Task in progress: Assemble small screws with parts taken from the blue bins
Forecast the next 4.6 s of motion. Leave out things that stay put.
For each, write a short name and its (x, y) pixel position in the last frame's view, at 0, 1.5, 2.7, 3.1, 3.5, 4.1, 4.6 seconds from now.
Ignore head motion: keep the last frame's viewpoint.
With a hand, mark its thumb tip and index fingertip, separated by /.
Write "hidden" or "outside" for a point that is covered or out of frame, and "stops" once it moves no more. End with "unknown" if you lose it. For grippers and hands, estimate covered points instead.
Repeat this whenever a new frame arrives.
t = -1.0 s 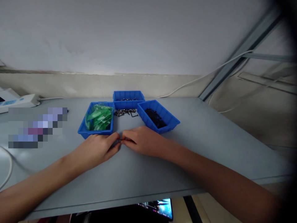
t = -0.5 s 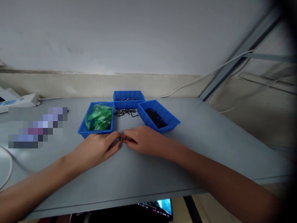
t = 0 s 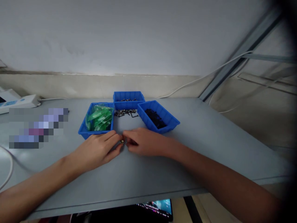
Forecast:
right hand: (128, 145)/(127, 145) (123, 141)/(126, 143) (123, 141)/(128, 146) (122, 143)/(126, 145) (122, 143)/(127, 145) stops

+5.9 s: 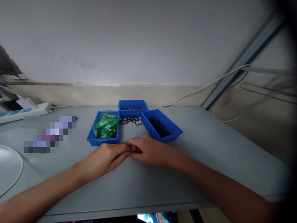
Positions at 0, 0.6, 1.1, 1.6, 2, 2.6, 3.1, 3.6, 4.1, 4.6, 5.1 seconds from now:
small metal screw assembly: (130, 149) (127, 147) (126, 147) (128, 145) (129, 147) (128, 146) (132, 109) (129, 105) hidden hidden hidden
left hand: (127, 154)/(130, 156) (125, 152)/(123, 155) (124, 150)/(121, 154) (125, 149)/(124, 151) (126, 151)/(127, 152) (126, 151)/(124, 154) (126, 155)/(124, 157) (125, 157)/(122, 161) stops
right hand: (131, 155)/(132, 155) (127, 152)/(130, 150) (128, 150)/(127, 149) (131, 148)/(129, 148) (129, 151)/(131, 154) (128, 150)/(130, 151) (135, 113)/(132, 112) (132, 106)/(130, 105) (126, 120)/(123, 121) (125, 121)/(123, 122) (129, 123)/(124, 121)

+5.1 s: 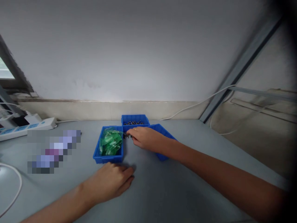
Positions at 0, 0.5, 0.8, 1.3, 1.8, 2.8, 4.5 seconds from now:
thin black hex key: (127, 134) (134, 164) (135, 166) (134, 164) (136, 168) stops
left hand: (131, 178)/(129, 180) (132, 169)/(129, 169) (133, 170)/(130, 172) (132, 168)/(128, 172) (133, 173)/(129, 176) (136, 173)/(134, 176) (134, 172)/(131, 175)
right hand: (134, 140)/(128, 137) (137, 164)/(137, 165) (139, 167)/(137, 167) (140, 167)/(139, 168) (139, 171)/(141, 171) (139, 171)/(140, 173) (140, 171)/(142, 173)

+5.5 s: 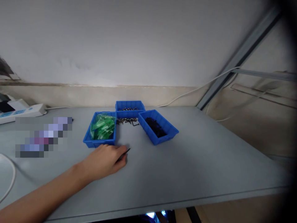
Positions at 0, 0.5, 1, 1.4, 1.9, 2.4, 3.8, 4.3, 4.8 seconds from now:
thin black hex key: (126, 152) (126, 152) (126, 151) (120, 147) (123, 151) (124, 149) (126, 149) (124, 151) (125, 148)
left hand: (124, 156)/(121, 158) (124, 156)/(122, 158) (124, 156)/(121, 158) (119, 151)/(117, 153) (121, 153)/(117, 156) (121, 152)/(117, 154) (123, 154)/(123, 151) (121, 154)/(120, 154) (124, 153)/(123, 152)

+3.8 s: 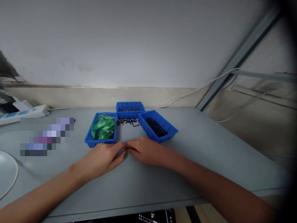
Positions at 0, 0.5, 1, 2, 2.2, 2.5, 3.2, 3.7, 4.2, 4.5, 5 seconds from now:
left hand: (124, 153)/(124, 151) (122, 153)/(120, 154) (124, 152)/(123, 152) (123, 150)/(121, 153) (125, 153)/(125, 154) (123, 151)/(119, 155) (127, 156)/(125, 157) (123, 154)/(120, 156) (124, 151)/(120, 154) (126, 152)/(125, 154) (123, 154)/(122, 156)

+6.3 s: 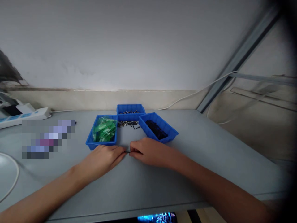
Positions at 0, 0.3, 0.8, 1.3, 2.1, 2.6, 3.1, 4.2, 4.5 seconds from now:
left hand: (126, 155)/(125, 156) (125, 157)/(122, 160) (123, 154)/(119, 156) (126, 158)/(125, 159) (121, 159)/(120, 161) (122, 158)/(121, 160) (122, 158)/(120, 160) (125, 157)/(123, 157) (122, 156)/(119, 158)
right hand: (131, 154)/(134, 155) (129, 155)/(132, 156) (130, 155)/(134, 154) (130, 156)/(131, 157) (134, 160)/(136, 161) unknown

